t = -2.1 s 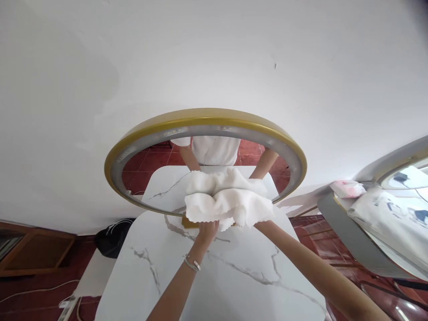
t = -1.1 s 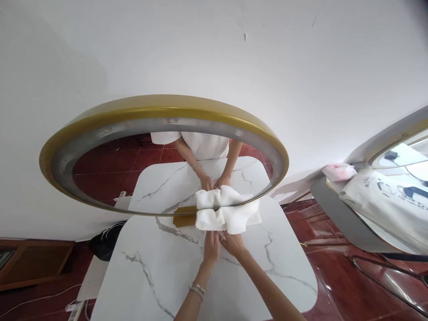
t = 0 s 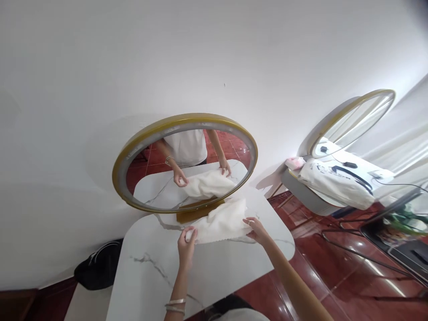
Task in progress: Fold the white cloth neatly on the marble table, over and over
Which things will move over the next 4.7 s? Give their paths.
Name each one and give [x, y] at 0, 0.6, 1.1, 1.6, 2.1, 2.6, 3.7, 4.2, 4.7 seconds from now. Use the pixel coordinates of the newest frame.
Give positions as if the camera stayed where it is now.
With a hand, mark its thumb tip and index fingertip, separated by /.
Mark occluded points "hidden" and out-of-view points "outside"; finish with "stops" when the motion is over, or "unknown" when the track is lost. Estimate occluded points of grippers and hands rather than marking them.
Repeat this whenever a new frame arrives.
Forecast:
white cloth with scalloped edges: [221, 224] [230, 235] [261, 240] [260, 235] [258, 232] [255, 229] [249, 226] [248, 220] [250, 227]
left hand: [198, 228]/[194, 229] [206, 248]/[201, 239] [218, 248]/[213, 238] unknown
right hand: [241, 220]/[245, 220] [261, 238]/[264, 236] [304, 229]/[308, 234] unknown

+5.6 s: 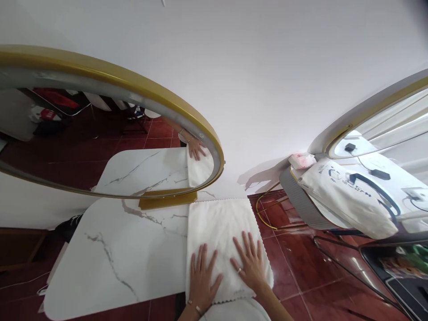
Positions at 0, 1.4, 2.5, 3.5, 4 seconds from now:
white cloth with scalloped edges: [226, 245] [178, 245] [173, 247] [173, 250] [138, 256]
left hand: [218, 270]/[218, 251] [167, 216]/[160, 204] [168, 256]/[168, 239] [165, 236]/[162, 222] [138, 227]/[132, 214]
right hand: [233, 258]/[235, 239] [185, 217]/[188, 201] [182, 257]/[185, 239] [181, 228]/[191, 213] [148, 232]/[148, 216]

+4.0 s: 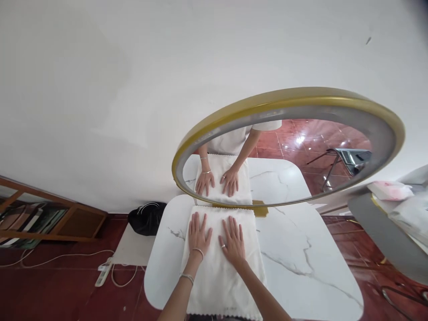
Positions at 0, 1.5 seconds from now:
white cloth with scalloped edges: [217, 259] [189, 278]
left hand: [209, 228]/[205, 214] [185, 285]/[186, 265]
right hand: [222, 235]/[225, 220] [193, 277]/[192, 258]

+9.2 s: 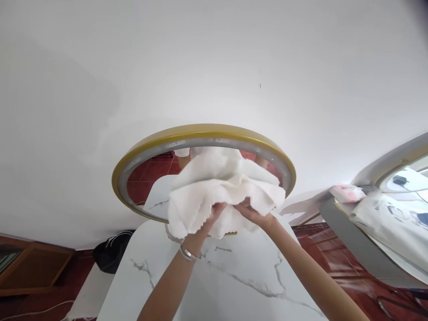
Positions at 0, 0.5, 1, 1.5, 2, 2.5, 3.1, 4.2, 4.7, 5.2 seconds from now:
white cloth with scalloped edges: hidden [252, 167] [234, 225] [220, 238] [215, 243] [211, 243] [214, 248] outside [304, 314] [268, 277]

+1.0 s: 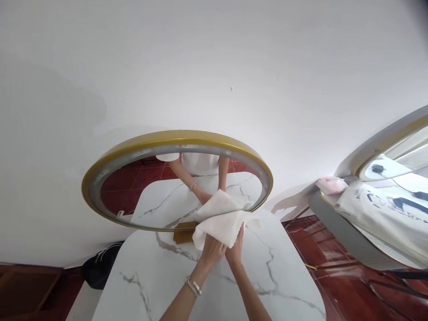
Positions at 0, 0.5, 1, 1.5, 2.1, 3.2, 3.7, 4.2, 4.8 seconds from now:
white cloth with scalloped edges: [224, 227] [211, 241] [206, 247] [203, 247] [205, 252] outside [291, 310] [261, 276] [260, 262]
left hand: [229, 240]/[229, 231] [180, 238]/[190, 235] [186, 254]/[179, 251] [180, 257]/[177, 253] [182, 267]/[177, 255] outside [230, 252]/[226, 252] [236, 246]/[233, 232] [241, 231]/[233, 220]
right hand: [225, 231]/[233, 218] [239, 234]/[230, 232] [237, 238]/[237, 233] [235, 233]/[229, 231] [242, 237]/[235, 237] outside [310, 238]/[312, 239] [265, 248]/[261, 234] [248, 237]/[247, 223]

